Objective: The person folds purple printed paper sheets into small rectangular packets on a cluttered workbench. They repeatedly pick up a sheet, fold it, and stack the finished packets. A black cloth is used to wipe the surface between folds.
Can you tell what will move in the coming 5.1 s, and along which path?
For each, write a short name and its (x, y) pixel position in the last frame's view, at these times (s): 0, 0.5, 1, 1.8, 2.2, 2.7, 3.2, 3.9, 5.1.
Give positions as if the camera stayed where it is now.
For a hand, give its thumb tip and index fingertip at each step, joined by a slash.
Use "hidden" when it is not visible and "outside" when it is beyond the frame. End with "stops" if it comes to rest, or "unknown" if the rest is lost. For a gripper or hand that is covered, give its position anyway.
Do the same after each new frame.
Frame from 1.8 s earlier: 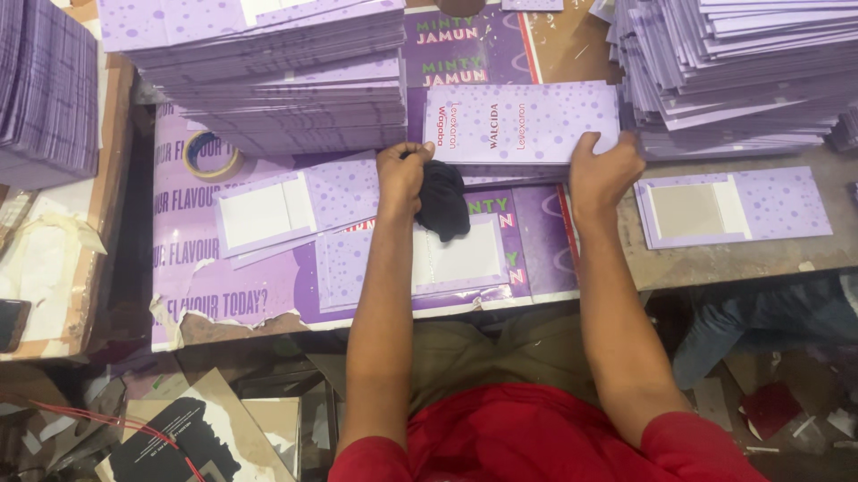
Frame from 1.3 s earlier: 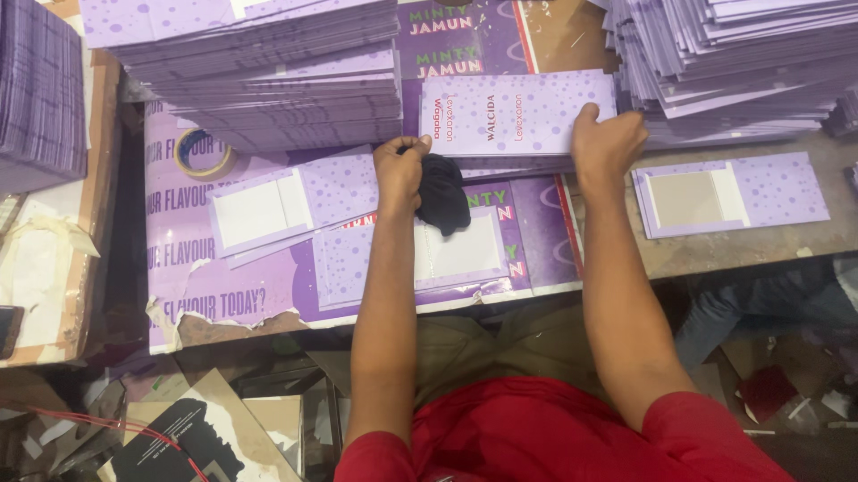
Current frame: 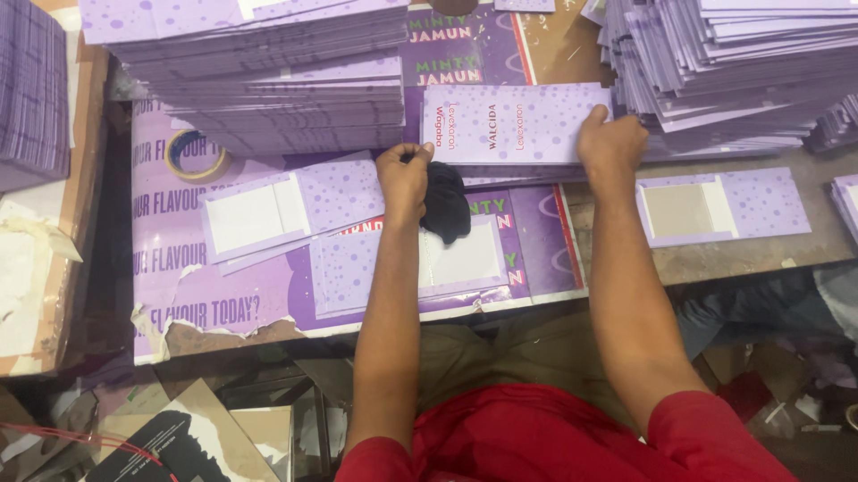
black cloth: (445, 202) (450, 202) (451, 219) (412, 265) (349, 287) (351, 262) (382, 271) (273, 301) (273, 301)
purple printed paper sheet: (516, 123) (520, 128) (533, 162) (546, 136) (469, 231) (424, 293) (414, 287) (430, 278) (398, 259)
left hand: (429, 142)/(425, 151) (429, 140)/(422, 147) (435, 172)/(428, 174) (363, 230)/(369, 233) (354, 305)/(327, 324) (380, 271)/(365, 265) (421, 293)/(412, 290) (489, 332)/(514, 245) (433, 284)/(443, 265)
right hand: (598, 103)/(615, 129) (585, 138)/(605, 149) (613, 183)/(616, 178) (606, 174)/(622, 154) (544, 252)/(544, 225) (499, 264)/(482, 262) (501, 261)/(478, 262) (533, 261)/(507, 255) (681, 271)/(672, 240)

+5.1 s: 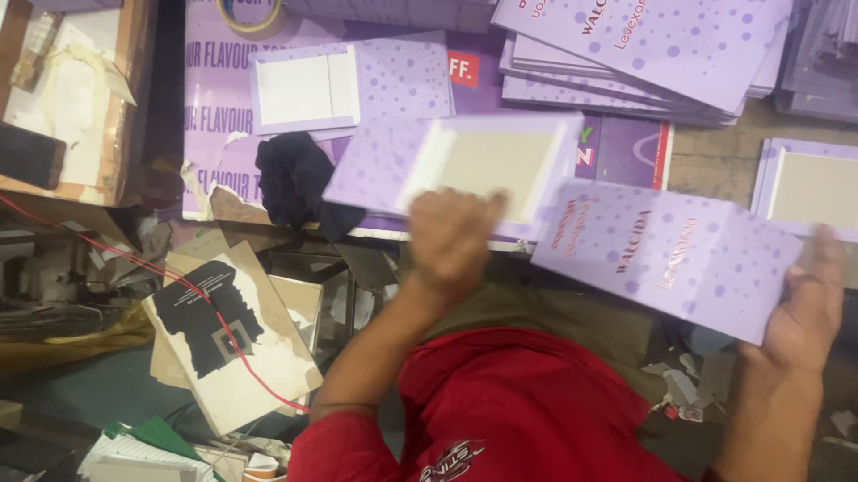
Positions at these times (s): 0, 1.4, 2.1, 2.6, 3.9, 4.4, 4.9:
black cloth: (300, 185) (469, 162) (382, 166) (377, 168) hidden hidden (519, 334)
purple printed paper sheet: (664, 257) (686, 215) (686, 215) (651, 216) (703, 202) (797, 180) (498, 212)
left hand: (486, 213)/(506, 196) (481, 189)/(472, 143) (387, 171)/(370, 155) (377, 170)/(359, 156) (621, 286)/(616, 262) (633, 280)/(632, 249) (523, 334)/(515, 309)
right hand: (797, 275)/(806, 234) (505, 228)/(521, 123) (522, 236)/(546, 133) (656, 276)/(710, 183) (716, 276)/(735, 183) (822, 296)/outside (523, 288)/(498, 189)

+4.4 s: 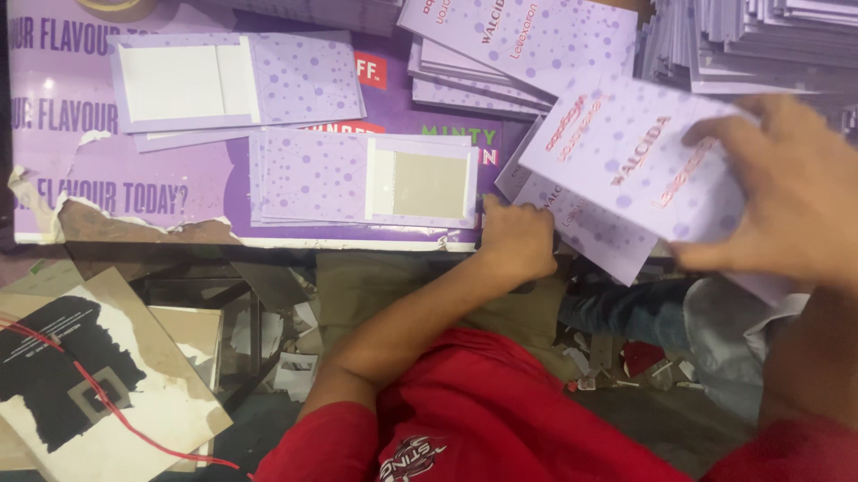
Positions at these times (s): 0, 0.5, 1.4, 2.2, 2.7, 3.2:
black cloth: hidden (450, 325) (382, 236) (425, 193) (209, 230) (274, 253)
purple printed paper sheet: (650, 161) (414, 208) (380, 174) (368, 189) (350, 204) (358, 188)
left hand: (541, 259)/(537, 232) (455, 323)/(442, 302) (419, 254)/(381, 230) (423, 211)/(418, 194) (128, 236)/(148, 201) (242, 220)/(231, 209)
right hand: (685, 248)/(709, 134) (453, 276)/(419, 178) (463, 197)/(446, 187) (461, 186)/(441, 182) (460, 251)/(407, 247) (449, 221)/(413, 232)

